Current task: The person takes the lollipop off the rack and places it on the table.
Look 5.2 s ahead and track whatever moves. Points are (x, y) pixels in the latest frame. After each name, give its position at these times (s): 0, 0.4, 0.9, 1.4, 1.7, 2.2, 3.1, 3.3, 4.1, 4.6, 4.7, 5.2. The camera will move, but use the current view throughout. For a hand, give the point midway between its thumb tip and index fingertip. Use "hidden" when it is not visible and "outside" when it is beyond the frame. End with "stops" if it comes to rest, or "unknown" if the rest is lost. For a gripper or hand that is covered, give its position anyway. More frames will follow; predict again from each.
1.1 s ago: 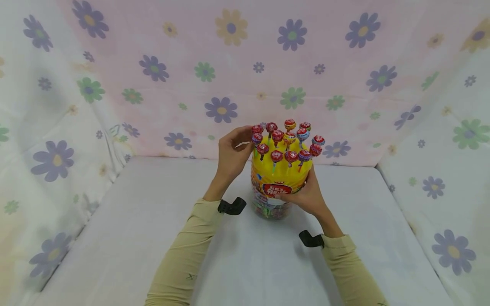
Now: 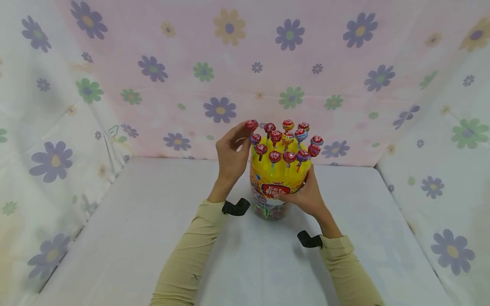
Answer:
red lollipop with green stick: (252, 126) (225, 125) (227, 158) (227, 176) (227, 179) (228, 180) stops
left hand: (244, 129) (222, 129) (223, 160) (222, 179) (222, 182) (223, 182) (228, 164) (232, 150) (247, 143) stops

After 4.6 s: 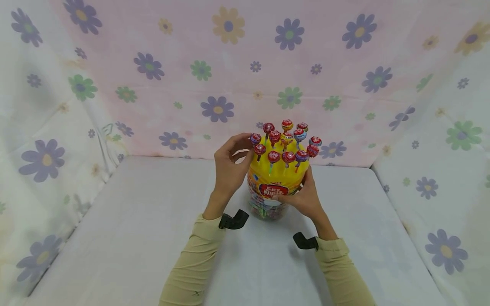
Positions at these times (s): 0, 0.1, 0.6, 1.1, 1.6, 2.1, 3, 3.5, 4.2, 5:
purple lollipop with green stick: (255, 139) (254, 140) (255, 139) (252, 128) (238, 137) (226, 156) (220, 176) (220, 179) (222, 179) hidden
left hand: (248, 143) (248, 143) (248, 142) (245, 132) (233, 140) (223, 158) (215, 178) (215, 181) (216, 181) (223, 172)

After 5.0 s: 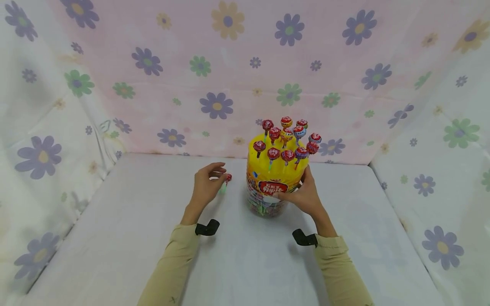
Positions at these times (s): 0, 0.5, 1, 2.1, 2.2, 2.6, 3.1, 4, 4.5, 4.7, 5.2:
dark red and black lollipop: (260, 146) (260, 146) (261, 147) (255, 144) (251, 146) (243, 149) (229, 156) (214, 175) stops
left hand: (222, 170) (239, 155) (253, 152) (252, 147) (248, 148) (239, 150) (226, 160) (209, 177) stops

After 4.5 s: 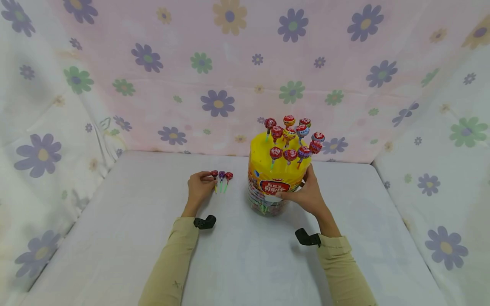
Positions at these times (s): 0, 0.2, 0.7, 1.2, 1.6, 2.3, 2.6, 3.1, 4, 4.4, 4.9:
dark red lollipop with green stick: (269, 124) (269, 124) (269, 124) (269, 124) (269, 124) (270, 124) (270, 124) (270, 122) (237, 133) (225, 146) (212, 159)
left hand: (209, 177) (209, 178) (209, 176) (216, 166) (234, 148) (260, 129) (263, 127) (264, 126) (233, 136) (220, 150) (209, 163)

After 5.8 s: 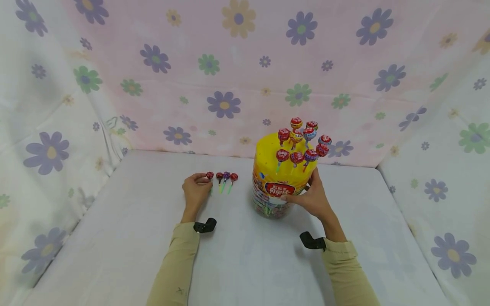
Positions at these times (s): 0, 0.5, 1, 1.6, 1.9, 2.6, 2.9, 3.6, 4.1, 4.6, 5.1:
pink-red lollipop with green stick: (283, 156) (283, 156) (283, 156) (283, 156) (283, 156) (283, 155) (282, 152) (257, 162) (238, 170) (220, 176) (207, 176)
left hand: (205, 179) (206, 179) (206, 174) (234, 161) (255, 160) (276, 160) (276, 155) (254, 164) (235, 173) (216, 180) (201, 179)

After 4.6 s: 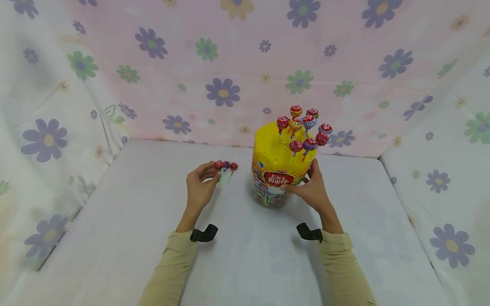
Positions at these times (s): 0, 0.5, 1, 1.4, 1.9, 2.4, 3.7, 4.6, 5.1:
pink-red lollipop with green stick: (218, 165) (206, 165) (204, 165) (205, 165) (205, 165) (205, 165) (205, 165) hidden hidden
red lollipop: (283, 122) (283, 122) (283, 122) (283, 122) (283, 122) (283, 122) (281, 117) (227, 128) (211, 144)
left hand: (215, 169) (201, 168) (198, 168) (199, 168) (197, 162) (225, 143) (274, 122) (224, 132) (206, 148)

